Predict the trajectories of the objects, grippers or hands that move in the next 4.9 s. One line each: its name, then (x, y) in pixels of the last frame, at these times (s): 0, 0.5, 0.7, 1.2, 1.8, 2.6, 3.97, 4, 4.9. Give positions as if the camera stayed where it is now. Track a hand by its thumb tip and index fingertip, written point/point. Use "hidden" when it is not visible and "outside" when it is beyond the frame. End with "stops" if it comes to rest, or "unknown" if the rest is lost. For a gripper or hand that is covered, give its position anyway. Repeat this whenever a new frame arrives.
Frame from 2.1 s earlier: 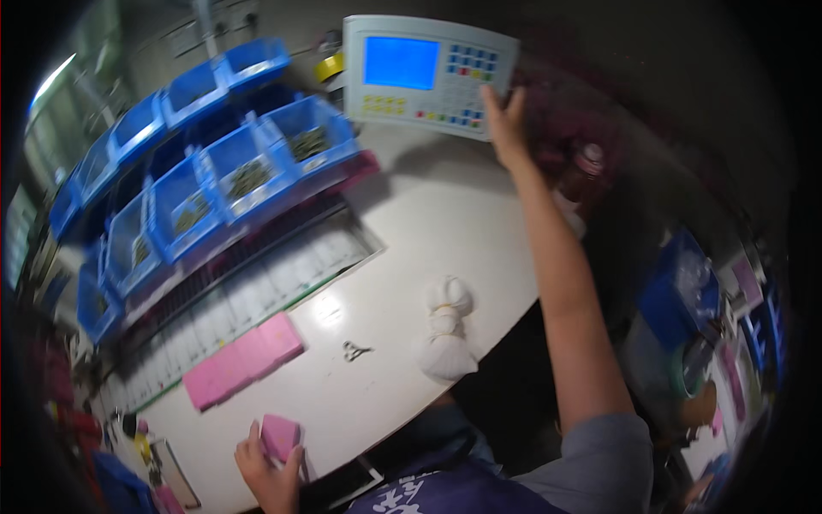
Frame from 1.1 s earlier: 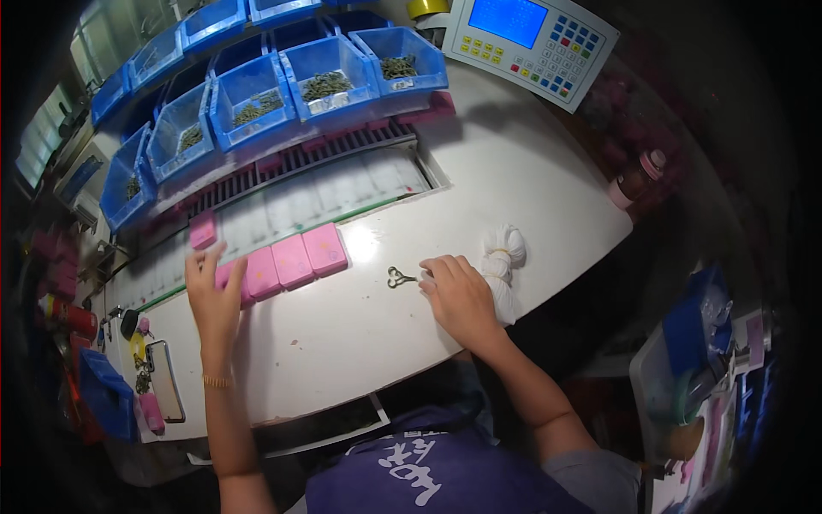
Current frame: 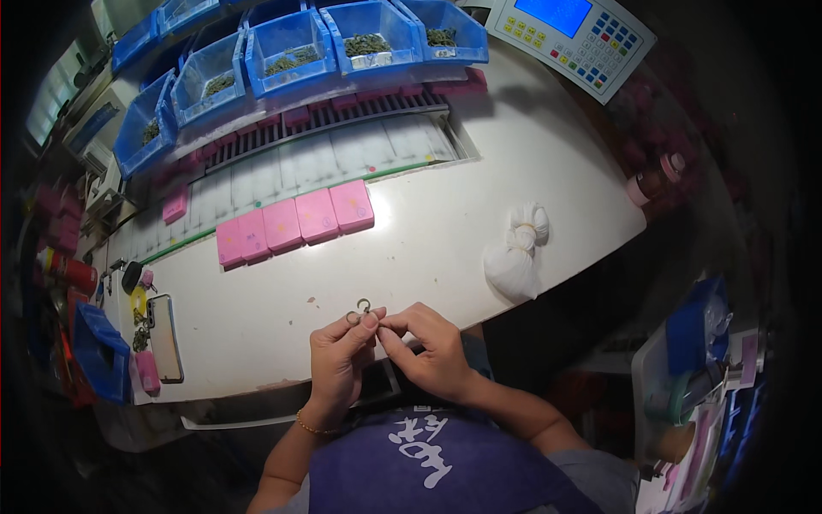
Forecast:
pink rubber mold: (352, 206) (352, 206) (352, 206) (352, 206) (352, 206) (352, 206) (379, 330) stops
left hand: (371, 318)/(381, 312) (371, 322)/(374, 312) (374, 325)/(374, 315) (366, 326)/(371, 330) (353, 337)/(369, 353) (367, 281)/(362, 297) (409, 347)/(382, 304) (409, 345)/(382, 303) (392, 346)/(373, 297)
right hand: (385, 337)/(382, 324) (383, 327)/(383, 317) (382, 328)/(384, 325) (377, 373)/(376, 376) (432, 353)/(435, 344) (478, 391)/(471, 382) (411, 353)/(399, 305) (403, 352)/(395, 301) (369, 295)/(359, 274)

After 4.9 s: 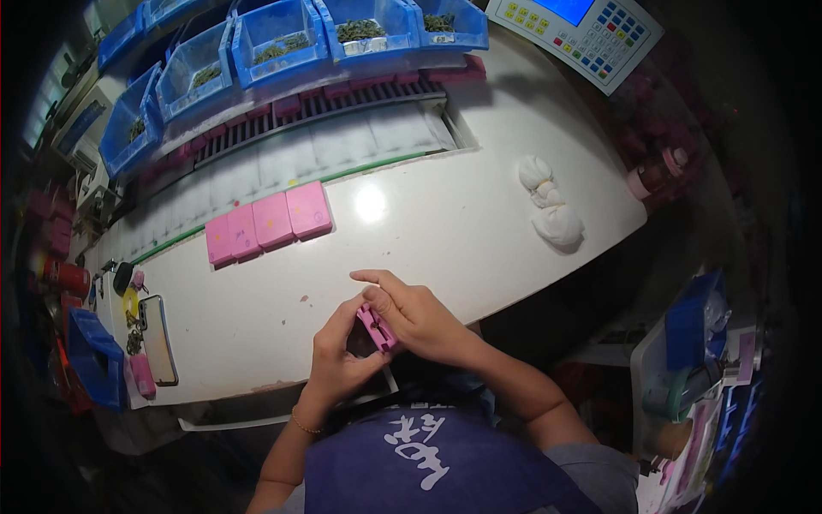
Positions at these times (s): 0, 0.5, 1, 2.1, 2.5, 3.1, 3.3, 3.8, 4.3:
pink rubber mold: (375, 328) (364, 316) (351, 320) (364, 347) (366, 323) (373, 316) (378, 329) (377, 326) (377, 318)
small olive wax ring cluster: hidden hidden hidden (357, 320) (371, 302) (388, 306) (373, 305) (372, 301) (368, 297)
left hand: (392, 346)/(373, 297) (371, 343)/(362, 319) (349, 316)/(344, 316) (307, 287)/(384, 285) (399, 326)/(404, 312) (379, 323)/(378, 301) (392, 323)/(394, 309) (345, 285)/(388, 278) (333, 264)/(386, 271)
right hand: (369, 294)/(359, 274) (373, 320)/(367, 259) (370, 324)/(360, 263) (374, 308)/(360, 290) (380, 284)/(381, 286) (387, 281)/(385, 300) (384, 282)/(375, 290) (378, 288)/(384, 273) (391, 291)/(378, 266)

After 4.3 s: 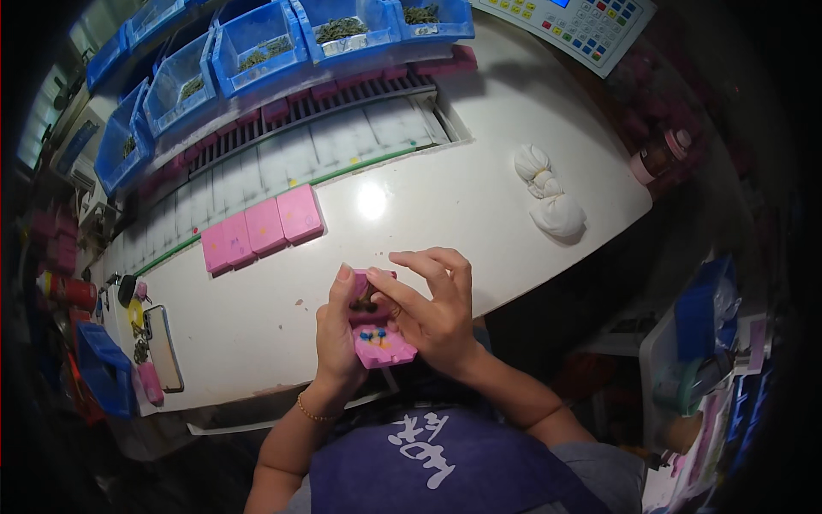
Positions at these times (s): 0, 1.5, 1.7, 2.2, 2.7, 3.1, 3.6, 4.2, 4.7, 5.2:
pink rubber mold: (378, 321) (389, 322) (390, 322) (390, 322) (392, 322) (393, 316) (399, 320) (378, 319) (377, 332) (370, 337)
small olive wax ring cluster: (365, 302) (373, 317) (374, 318) (373, 318) (386, 305) (395, 311) (408, 321) (382, 309) (380, 312) (461, 229)
left hand: (333, 267)/(383, 278) (360, 278)/(394, 305) (361, 278)/(395, 308) (362, 277)/(396, 307) (380, 301)/(399, 295) (409, 330)/(407, 319) (400, 332)/(385, 324) (383, 328)/(380, 311) stops
right hand: (387, 298)/(378, 272) (393, 319)/(394, 309) (395, 322)/(395, 310) (394, 319)/(395, 309) (399, 288)/(400, 287) (411, 270)/(405, 284) (409, 277)/(401, 298) (425, 286)/(413, 267) (394, 314)/(393, 304) (509, 182)/(513, 166)

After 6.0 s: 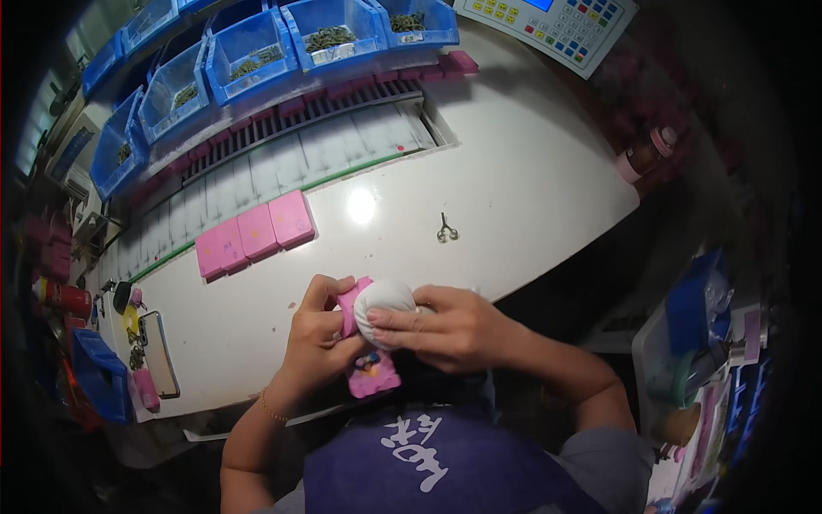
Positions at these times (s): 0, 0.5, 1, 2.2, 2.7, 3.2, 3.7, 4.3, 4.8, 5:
pink rubber mold: (365, 339) (362, 334) (352, 328) (343, 328) (377, 314) (380, 324) (249, 300) (212, 206) (185, 195) (185, 195)
small olive wax ring cluster: (447, 230) (447, 230) (447, 230) (447, 230) (447, 230) (447, 230) (447, 230) (447, 230) (446, 253) (454, 243)
white tied cloth powder pouch: (396, 312) (424, 286) (497, 263) (377, 339) (535, 187) stops
left hand: (375, 332)/(375, 314) (373, 328)/(367, 317) (357, 319)/(350, 309) (307, 287)/(344, 287) (337, 319)/(372, 301) (375, 335)/(369, 312) (264, 319)/(248, 286) (221, 209)/(205, 203) (200, 222)/(182, 214) (245, 273)/(245, 270)
right hand: (418, 338)/(383, 332) (435, 307)/(411, 279) (414, 360)/(382, 334) (420, 358)/(377, 338) (387, 333)/(377, 295) (393, 332)/(385, 303) (455, 223)/(440, 206) (467, 240)/(450, 229) (456, 252)/(457, 248) (455, 249)/(457, 243)

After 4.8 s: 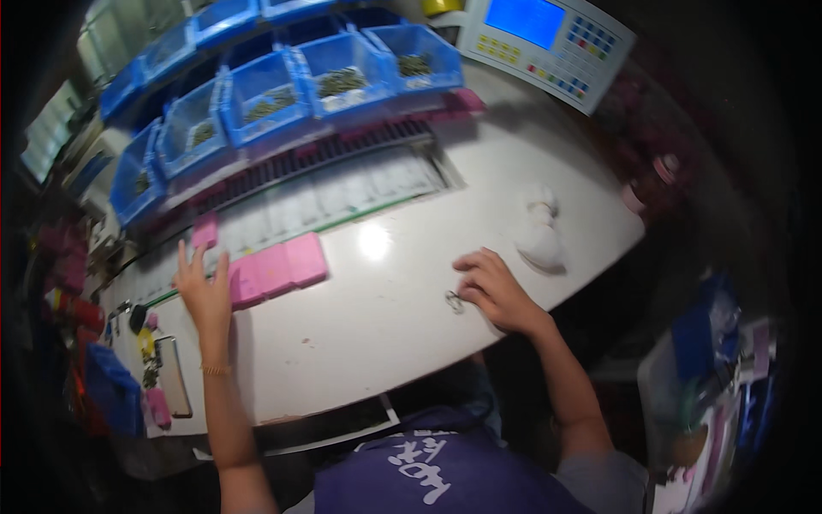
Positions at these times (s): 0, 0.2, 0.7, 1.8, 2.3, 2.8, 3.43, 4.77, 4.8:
small olive wax ring cluster: (455, 301) (462, 292) (411, 329) (357, 359) (370, 355) (345, 352) (334, 328) hidden hidden
left hand: (221, 255)/(203, 245) (264, 308)/(264, 305) (397, 362)/(403, 349) (375, 350)/(380, 344) (381, 349)/(381, 347) (364, 351)/(359, 354) (361, 339)/(356, 346) (404, 67)/(405, 93) (405, 59)/(403, 85)
right hand: (466, 294)/(467, 291) (465, 291)/(467, 285) (435, 318)/(435, 310) (384, 355)/(388, 344) (385, 353)/(388, 344) (375, 418)/(373, 409) (491, 317)/(470, 313) (484, 316)/(465, 313) (484, 316)/(466, 313)

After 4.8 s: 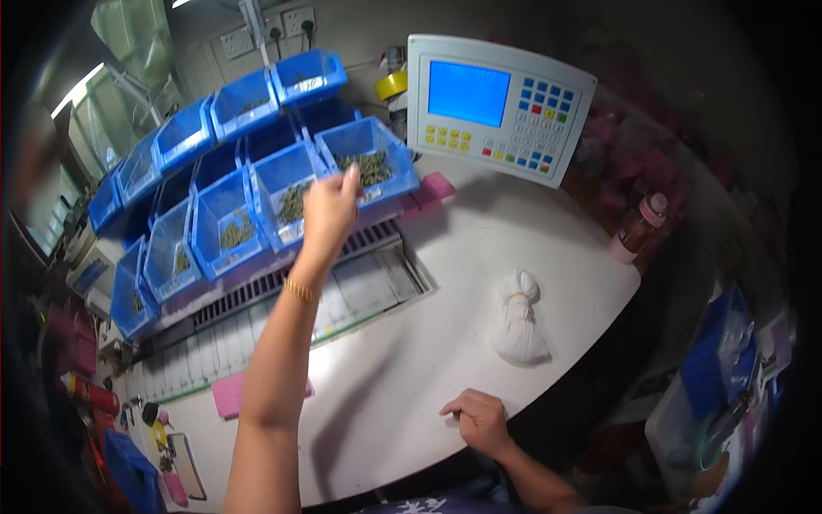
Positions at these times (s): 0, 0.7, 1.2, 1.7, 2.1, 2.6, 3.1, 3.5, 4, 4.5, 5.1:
pink rubber mold: (299, 367) (299, 367) (299, 367) (299, 367) (320, 382) (330, 430) (357, 450) stops
right hand: (466, 408)/(447, 408) (460, 396)/(448, 399) (458, 392)/(450, 398) (337, 402)/(314, 356) (329, 405)/(310, 348) (354, 456)/(322, 439) (356, 477)/(352, 424) (358, 475)/(349, 426) (364, 469)/(345, 433) (369, 464)/(347, 433) (360, 444)/(352, 428)

